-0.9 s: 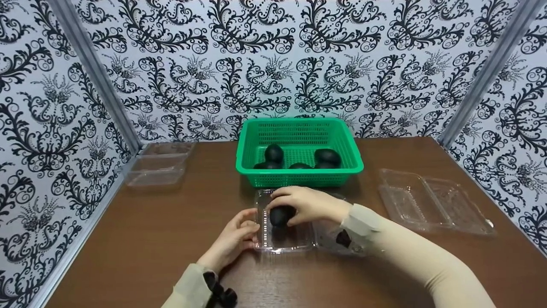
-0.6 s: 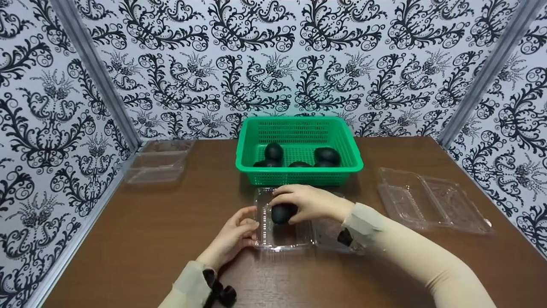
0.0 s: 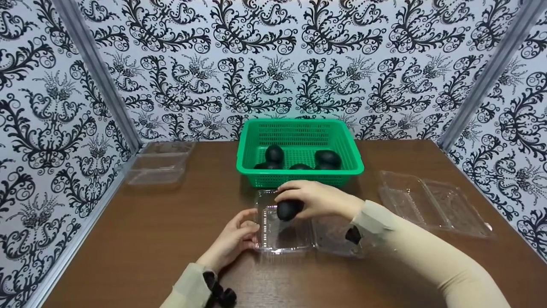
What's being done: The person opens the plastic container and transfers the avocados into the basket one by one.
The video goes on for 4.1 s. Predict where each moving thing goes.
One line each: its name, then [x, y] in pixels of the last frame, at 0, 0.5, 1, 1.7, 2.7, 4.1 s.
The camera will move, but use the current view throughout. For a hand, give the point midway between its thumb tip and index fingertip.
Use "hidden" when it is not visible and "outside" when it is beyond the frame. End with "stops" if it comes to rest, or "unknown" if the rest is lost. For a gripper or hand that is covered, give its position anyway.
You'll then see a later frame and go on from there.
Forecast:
dark avocado: [289, 209] [295, 200] [305, 189] [305, 174] [300, 144] [295, 151]
right hand: [287, 212] [294, 202] [303, 191] [304, 177] [297, 148] [294, 153]

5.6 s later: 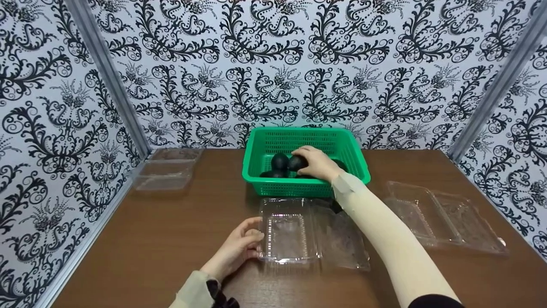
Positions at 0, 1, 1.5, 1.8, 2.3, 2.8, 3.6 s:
dark avocado: [297, 163] [294, 164] [293, 164] [292, 164] stops

